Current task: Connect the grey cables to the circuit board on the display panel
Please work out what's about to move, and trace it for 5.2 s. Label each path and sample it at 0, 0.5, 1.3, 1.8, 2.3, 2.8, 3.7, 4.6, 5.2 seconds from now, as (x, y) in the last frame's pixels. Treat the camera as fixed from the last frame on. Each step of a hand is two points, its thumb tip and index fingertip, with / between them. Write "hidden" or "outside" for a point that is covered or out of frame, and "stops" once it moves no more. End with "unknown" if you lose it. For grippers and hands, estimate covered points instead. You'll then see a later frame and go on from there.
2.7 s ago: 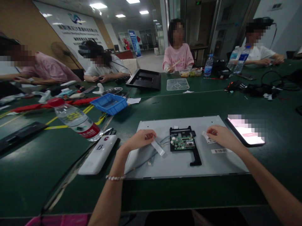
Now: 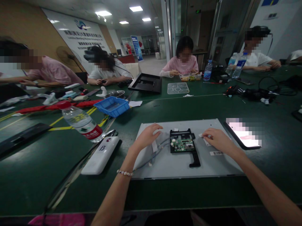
long white tape strip: (154, 146) hidden hidden (155, 145) (154, 141) (152, 136) stops
short white tape piece: (201, 135) (201, 135) (201, 135) (201, 135) (200, 134) (200, 134) hidden hidden (184, 124)
left hand: (160, 132)/(164, 130) (177, 130)/(178, 131) (172, 126)/(174, 124) (151, 138)/(154, 137) (155, 132)/(158, 127) (177, 150)/(178, 127) (176, 153)/(177, 128) stops
right hand: (206, 137)/(202, 138) (205, 137)/(202, 138) (206, 137)/(202, 137) (206, 137)/(202, 138) (205, 136)/(201, 136) (205, 137)/(200, 137) (197, 131)/(192, 129) (186, 132)/(183, 132) (184, 124)/(180, 123)

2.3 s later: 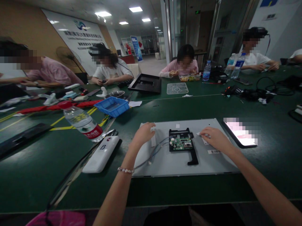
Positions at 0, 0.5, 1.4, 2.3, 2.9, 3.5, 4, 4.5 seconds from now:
short white tape piece: (199, 134) (199, 134) hidden hidden (183, 123) (182, 125) (194, 140) (194, 145)
left hand: (154, 131)/(157, 127) (175, 149)/(177, 127) (175, 152)/(176, 127) (175, 152)/(175, 128) (175, 153)/(175, 128) (175, 153)/(175, 128) (185, 145)/(190, 133) (190, 148)/(195, 145)
right hand: (203, 136)/(199, 136) (203, 136)/(199, 136) (195, 130)/(191, 129) (185, 131)/(182, 132) (182, 124)/(179, 122) (183, 124)/(182, 124) (197, 140)/(196, 140) (195, 143)/(195, 142)

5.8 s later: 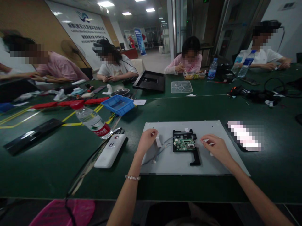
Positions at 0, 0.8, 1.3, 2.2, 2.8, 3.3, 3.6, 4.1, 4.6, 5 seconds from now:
long white tape strip: (158, 141) (160, 148) (160, 146) (161, 148) (160, 142) (158, 140) (158, 135) stops
short white tape piece: (198, 144) (198, 144) (198, 144) (198, 145) (200, 142) (207, 142) (207, 143) (208, 141) (207, 139) hidden
left hand: (157, 133)/(159, 133) (156, 144)/(158, 138) (161, 153)/(162, 144) (164, 157)/(165, 149) (157, 152)/(160, 150) (158, 149)/(159, 148) (163, 145)/(165, 142) (182, 135)/(183, 125) (181, 144)/(182, 129) (181, 144)/(181, 129)
right hand: (204, 141)/(201, 142) (166, 166)/(162, 156) (163, 182)/(161, 160) (205, 147)/(200, 142) (205, 142)/(204, 143) (210, 141)/(208, 139) (207, 144)/(206, 141) (210, 140)/(208, 139) (207, 138)/(204, 135) (189, 132)/(186, 131)

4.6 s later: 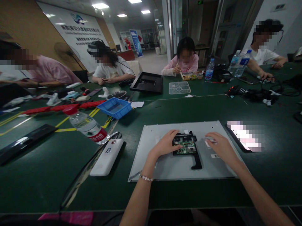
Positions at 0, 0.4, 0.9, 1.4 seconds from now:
small white tape piece: (186, 132) (187, 131) (199, 129) (201, 132)
right hand: (208, 140)/(205, 136) (189, 134)/(186, 133) (203, 131)/(198, 130) (209, 138)/(205, 136)

